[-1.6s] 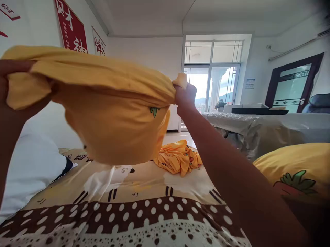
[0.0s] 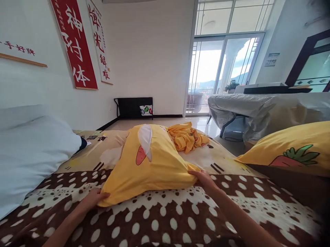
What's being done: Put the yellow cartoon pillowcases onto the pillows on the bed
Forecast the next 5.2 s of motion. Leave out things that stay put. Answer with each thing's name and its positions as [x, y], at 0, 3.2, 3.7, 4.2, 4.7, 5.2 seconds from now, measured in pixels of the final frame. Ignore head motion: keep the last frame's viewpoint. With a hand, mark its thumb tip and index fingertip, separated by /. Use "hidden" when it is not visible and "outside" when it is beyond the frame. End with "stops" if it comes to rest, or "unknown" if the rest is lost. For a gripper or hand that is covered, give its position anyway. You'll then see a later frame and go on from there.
white pillow in yellow cartoon pillowcase: [150, 163] hidden [137, 166] [151, 164] [145, 165] [144, 162]

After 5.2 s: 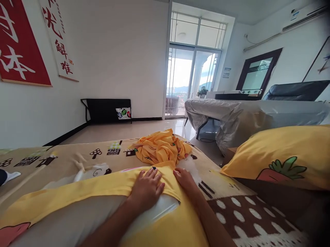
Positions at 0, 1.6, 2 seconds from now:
left hand: [164, 183]/[163, 176] [168, 205]/[165, 209] [170, 207]/[169, 202]
right hand: [173, 170]/[171, 171] [174, 176]/[170, 168] [167, 184]/[163, 173]

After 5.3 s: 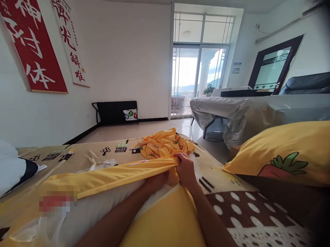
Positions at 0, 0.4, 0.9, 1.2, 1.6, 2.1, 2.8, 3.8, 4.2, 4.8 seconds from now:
right hand: [179, 165]/[172, 158] [178, 165]/[174, 161] [178, 167]/[173, 161] [178, 167]/[173, 162] [175, 166]/[171, 161] [178, 169]/[173, 167] [177, 168]/[171, 163] [176, 168]/[169, 164] stops

